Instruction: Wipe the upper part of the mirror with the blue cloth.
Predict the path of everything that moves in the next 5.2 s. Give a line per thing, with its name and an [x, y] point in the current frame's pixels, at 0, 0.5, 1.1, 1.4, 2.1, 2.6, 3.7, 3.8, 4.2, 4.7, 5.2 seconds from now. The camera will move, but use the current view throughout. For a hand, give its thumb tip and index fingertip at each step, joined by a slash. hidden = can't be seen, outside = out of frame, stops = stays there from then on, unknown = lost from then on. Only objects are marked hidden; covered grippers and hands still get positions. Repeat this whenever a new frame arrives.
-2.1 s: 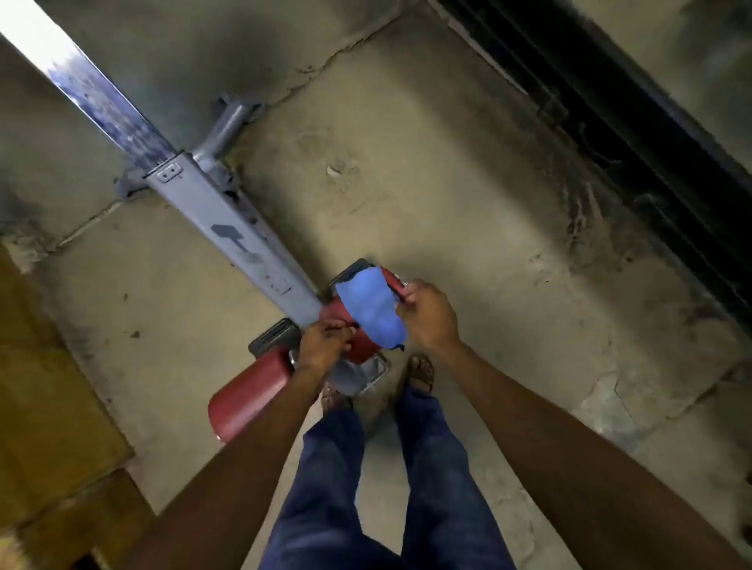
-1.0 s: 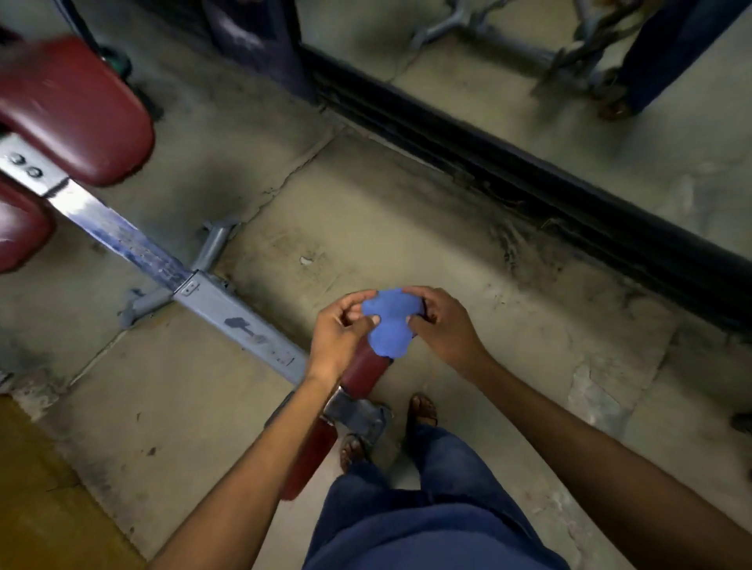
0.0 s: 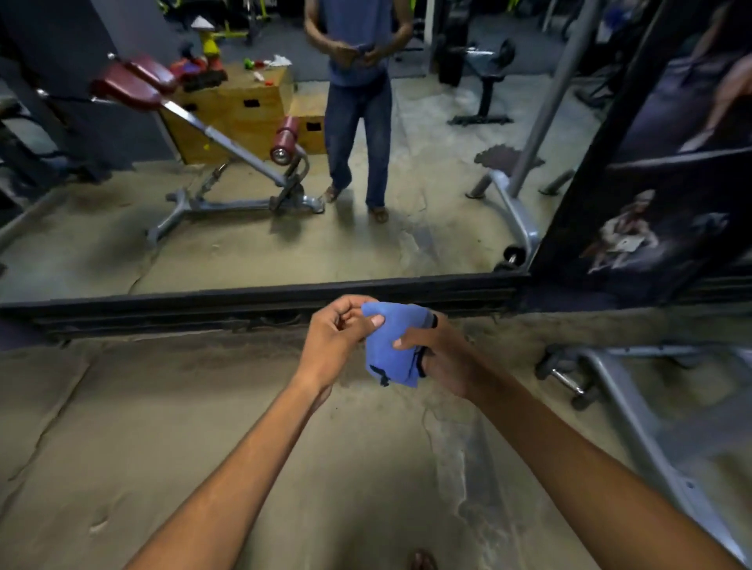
blue cloth: [396, 340] [466, 175] outside outside outside outside outside outside outside outside outside
left hand: [375, 325]/[375, 316] [444, 131]/[443, 126] outside outside outside outside outside outside outside outside outside
right hand: [393, 346]/[375, 320] [463, 173]/[466, 160] outside outside outside outside outside outside outside outside outside

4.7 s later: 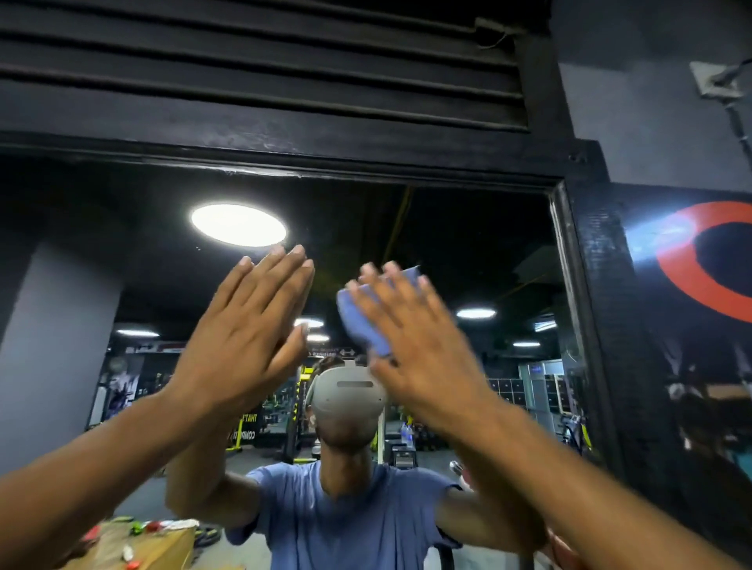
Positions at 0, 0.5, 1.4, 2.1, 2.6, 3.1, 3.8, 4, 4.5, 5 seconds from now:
blue cloth: [369, 313] [364, 311] [462, 466] [407, 312] [313, 245] [235, 224] [241, 208] [227, 192] [194, 404] [339, 442]
left hand: [304, 323]/[306, 262] [300, 332]/[299, 268] [353, 431]/[358, 353] [326, 395]/[336, 329] [220, 317]/[223, 253] [156, 301]/[166, 242] [137, 298]/[148, 237] [134, 299]/[147, 236] [141, 386]/[157, 315] [284, 441]/[300, 368]
right hand: [372, 346]/[361, 279] [350, 325]/[359, 272] [457, 482]/[470, 415] [387, 325]/[406, 275] [295, 259]/[314, 211] [211, 232]/[246, 186] [233, 224]/[248, 184] [208, 209]/[227, 164] [189, 433]/[197, 365] [345, 472]/[344, 398]

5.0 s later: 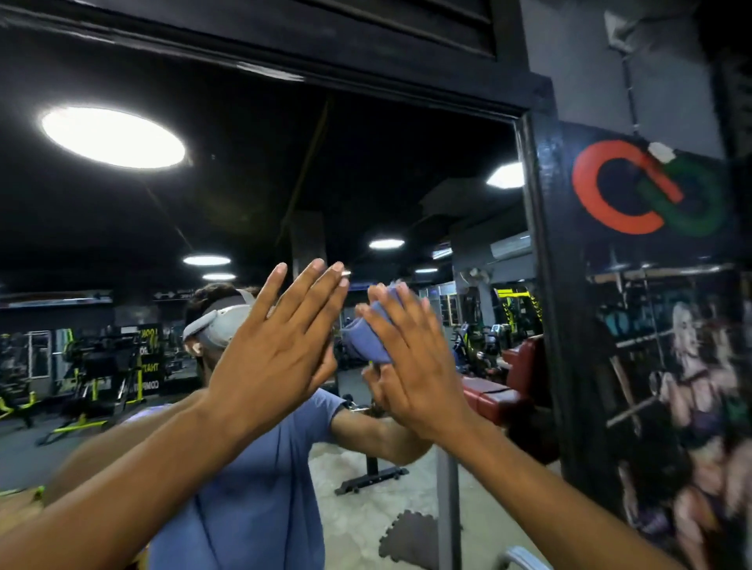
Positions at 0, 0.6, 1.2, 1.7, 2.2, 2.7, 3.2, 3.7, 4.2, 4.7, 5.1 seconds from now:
blue cloth: [372, 333] [507, 272] [414, 356] [243, 354] [130, 306] [30, 230] outside [103, 297] [207, 343] [171, 253] [51, 258]
left hand: [330, 336]/[336, 275] [425, 362]/[413, 280] [390, 353]/[386, 289] [169, 353]/[148, 269] [54, 319]/[39, 234] outside outside outside outside outside outside
right hand: [377, 355]/[376, 297] [505, 280]/[530, 250] [413, 377]/[416, 328] [243, 380]/[239, 317] [134, 335]/[121, 264] [37, 257]/[13, 180] [12, 228]/outside [109, 320]/[120, 247] [192, 364]/[240, 310] [147, 268]/[211, 225] [51, 278]/[80, 209]

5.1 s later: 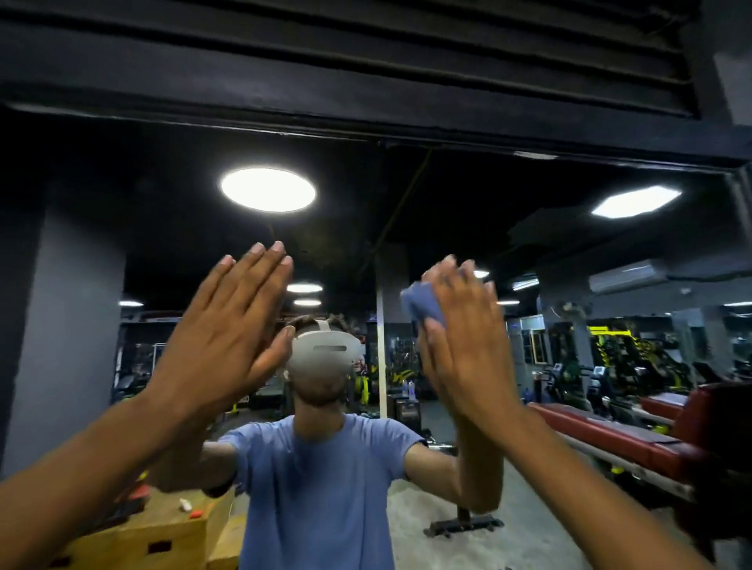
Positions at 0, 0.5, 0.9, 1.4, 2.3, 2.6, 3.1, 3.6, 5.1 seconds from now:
blue cloth: [427, 302] [356, 283] [260, 222] [215, 166] [272, 404] [389, 331] [356, 375] [222, 376] [66, 180]
left hand: [291, 327]/[284, 259] [278, 321]/[275, 254] [228, 294]/[235, 238] [201, 303]/[211, 242] [235, 405]/[250, 333] [292, 435]/[302, 359] [293, 430]/[303, 359] [191, 372]/[186, 300] outside
right hand: [432, 316]/[443, 268] [365, 302]/[360, 248] [263, 240]/[261, 191] [204, 179]/[219, 130] [276, 431]/[283, 367] [390, 351]/[422, 309] [355, 398]/[379, 345] [232, 399]/[241, 336] [54, 189]/[93, 142]

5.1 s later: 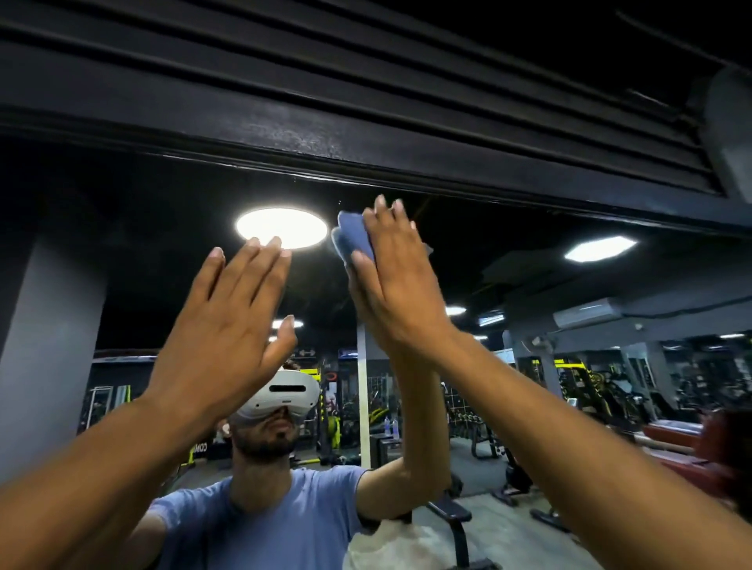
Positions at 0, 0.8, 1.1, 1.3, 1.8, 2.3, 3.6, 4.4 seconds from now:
blue cloth: [357, 236] [300, 228] [386, 253] [331, 332] [402, 480] [478, 525] [222, 211] [290, 184]
left hand: [286, 317]/[278, 253] [266, 322]/[247, 257] [279, 373]/[275, 303] [290, 396]/[283, 326] [365, 472]/[380, 395] [358, 491]/[374, 414] [113, 343]/[123, 269] [97, 288]/[90, 215]
right hand: [362, 245]/[375, 205] [300, 245]/[304, 200] [390, 268]/[398, 229] [335, 361]/[339, 305] [409, 512]/[418, 440] [485, 552]/[487, 481] [220, 227]/[253, 186] [285, 198]/[326, 173]

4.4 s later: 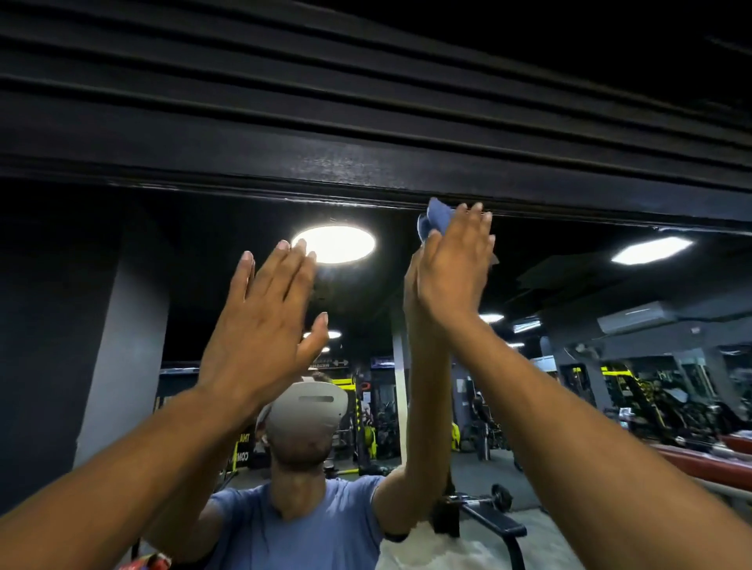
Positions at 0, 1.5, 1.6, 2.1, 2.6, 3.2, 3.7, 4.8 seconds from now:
blue cloth: [442, 219] [334, 490] [406, 423] [504, 378] [463, 306] [516, 244] [433, 217] [223, 387]
left hand: [321, 314]/[306, 256] [289, 449]/[309, 376] [292, 460]/[313, 382] [289, 457]/[311, 382] [306, 407]/[321, 335] [375, 365]/[375, 304] [302, 337]/[304, 273] [136, 439]/[162, 355]
right hand: [442, 232]/[471, 208] [345, 514]/[348, 439] [415, 444]/[432, 387] [496, 391]/[532, 363] [460, 323]/[490, 293] [518, 257]/[547, 242] [429, 229]/[463, 211] [232, 407]/[244, 344]

